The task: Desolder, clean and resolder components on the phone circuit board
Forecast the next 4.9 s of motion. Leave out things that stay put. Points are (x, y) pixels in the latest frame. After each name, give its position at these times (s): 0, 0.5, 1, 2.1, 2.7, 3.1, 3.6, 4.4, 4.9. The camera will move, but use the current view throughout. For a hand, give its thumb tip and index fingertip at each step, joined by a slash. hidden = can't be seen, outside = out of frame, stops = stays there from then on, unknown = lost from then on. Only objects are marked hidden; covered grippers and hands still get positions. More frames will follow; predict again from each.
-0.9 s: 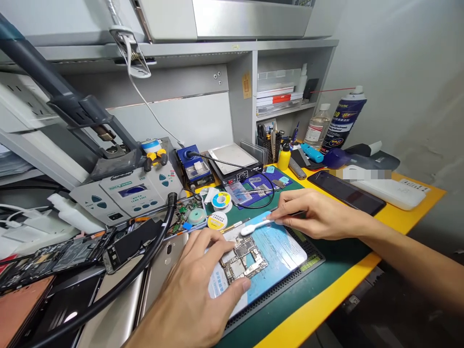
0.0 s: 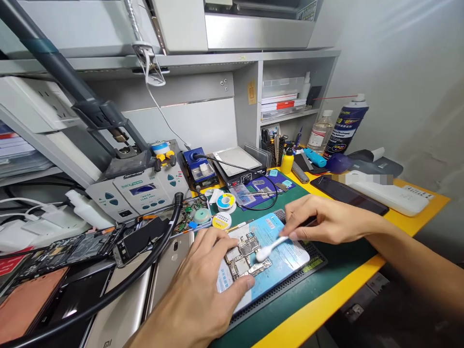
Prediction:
white toothbrush: (278, 242) (269, 221) (270, 224) (257, 235) (275, 231) (278, 231) (267, 238) (269, 242) (279, 245)
left hand: (244, 272)/(243, 249) (239, 267)/(232, 226) (237, 275)/(230, 228) (232, 274)/(233, 234) stops
right hand: (283, 232)/(276, 235) (282, 223)/(273, 224) (281, 222)/(271, 224) (281, 231)/(271, 236) (286, 229)/(277, 237) (285, 261)/(270, 242) (285, 234)/(276, 241) (288, 239)/(278, 248) (296, 239)/(286, 249)

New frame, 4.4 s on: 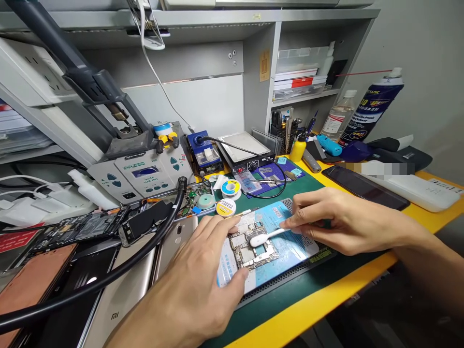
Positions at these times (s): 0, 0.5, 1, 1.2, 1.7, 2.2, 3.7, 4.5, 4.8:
white toothbrush: (277, 232) (287, 235) (282, 222) (288, 234) (281, 223) (270, 218) (282, 212) (282, 218) (284, 223)
right hand: (298, 231)/(286, 239) (307, 230)/(295, 240) (304, 222)/(290, 228) (302, 223)/(290, 230) (299, 220)/(288, 225) (289, 217)/(273, 219) (293, 211)/(280, 214) (310, 219)/(289, 224) (310, 220)/(287, 225)

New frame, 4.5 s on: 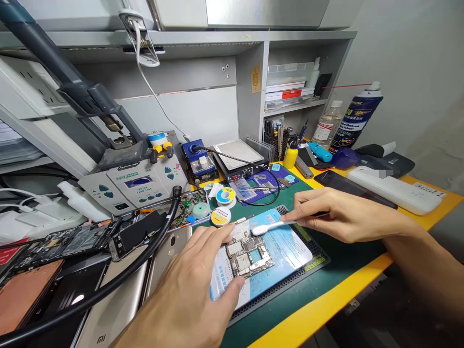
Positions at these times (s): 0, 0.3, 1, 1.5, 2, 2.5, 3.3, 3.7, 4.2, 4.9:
white toothbrush: (276, 225) (278, 231) (275, 230) (281, 238) (268, 259) (276, 260) (304, 208) (303, 178) (279, 176) (265, 176)
left hand: (231, 266)/(235, 233) (230, 267)/(235, 233) (230, 267)/(235, 230) (231, 269)/(237, 231) (233, 269)/(237, 232) (233, 270)/(236, 231) (233, 268)/(233, 232) (226, 261)/(230, 227) (226, 266)/(234, 233) (224, 273)/(235, 231)
right hand: (304, 227)/(283, 231) (303, 227)/(282, 233) (302, 228)/(282, 236) (307, 234)/(288, 243) (304, 249)/(276, 258) (309, 251)/(287, 262) (315, 207)/(300, 210) (290, 182)/(283, 180) (277, 181)/(275, 174) (268, 177)/(265, 170)

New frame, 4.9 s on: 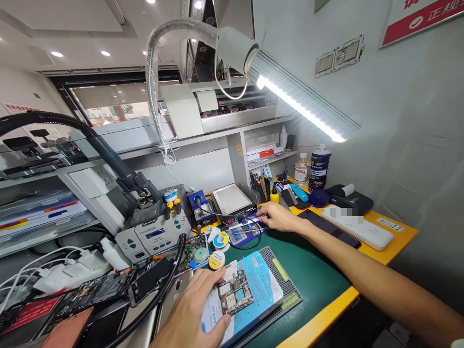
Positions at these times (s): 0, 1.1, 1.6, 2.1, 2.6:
metal tweezers: hidden (263, 216) (268, 210) (268, 216) (257, 247)
left hand: (217, 313)/(225, 273) (231, 312)/(229, 277) (229, 315)/(228, 277) (223, 313)/(226, 276) (225, 314)/(229, 275)
right hand: (256, 220)/(253, 213) (257, 220)/(256, 215) (262, 213)/(262, 208) (255, 223)/(253, 224) (245, 258)/(249, 261)

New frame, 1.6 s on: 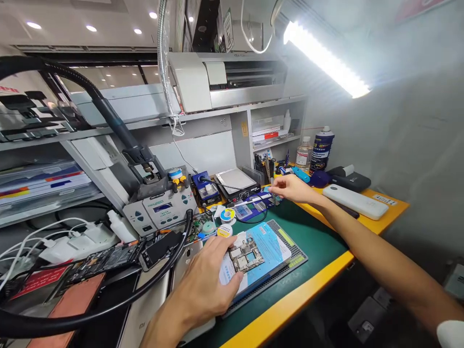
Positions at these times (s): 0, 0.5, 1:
metal tweezers: (273, 189) (275, 190) (266, 215)
right hand: (267, 190)/(266, 187) (262, 197)/(260, 199) (256, 223)/(259, 228)

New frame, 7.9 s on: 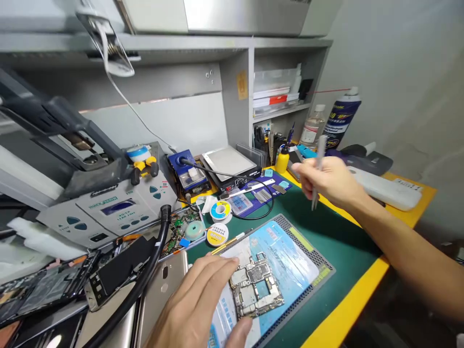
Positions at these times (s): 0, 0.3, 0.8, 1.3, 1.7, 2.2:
metal tweezers: (318, 172) (277, 193) hidden hidden hidden hidden
soldering iron with black cord: (184, 160) (184, 160) (184, 160) (188, 151) (236, 141) (256, 198)
left hand: (232, 307)/(242, 264) (220, 305)/(236, 260) (262, 298)/(234, 254) (266, 288)/(238, 263) (241, 322)/(230, 264) (226, 328)/(224, 273)
right hand: (285, 166)/(293, 181) (272, 195)/(273, 191) (240, 199)/(242, 193) (161, 155)/(168, 149) (253, 128)/(248, 130) (250, 194)/(247, 200)

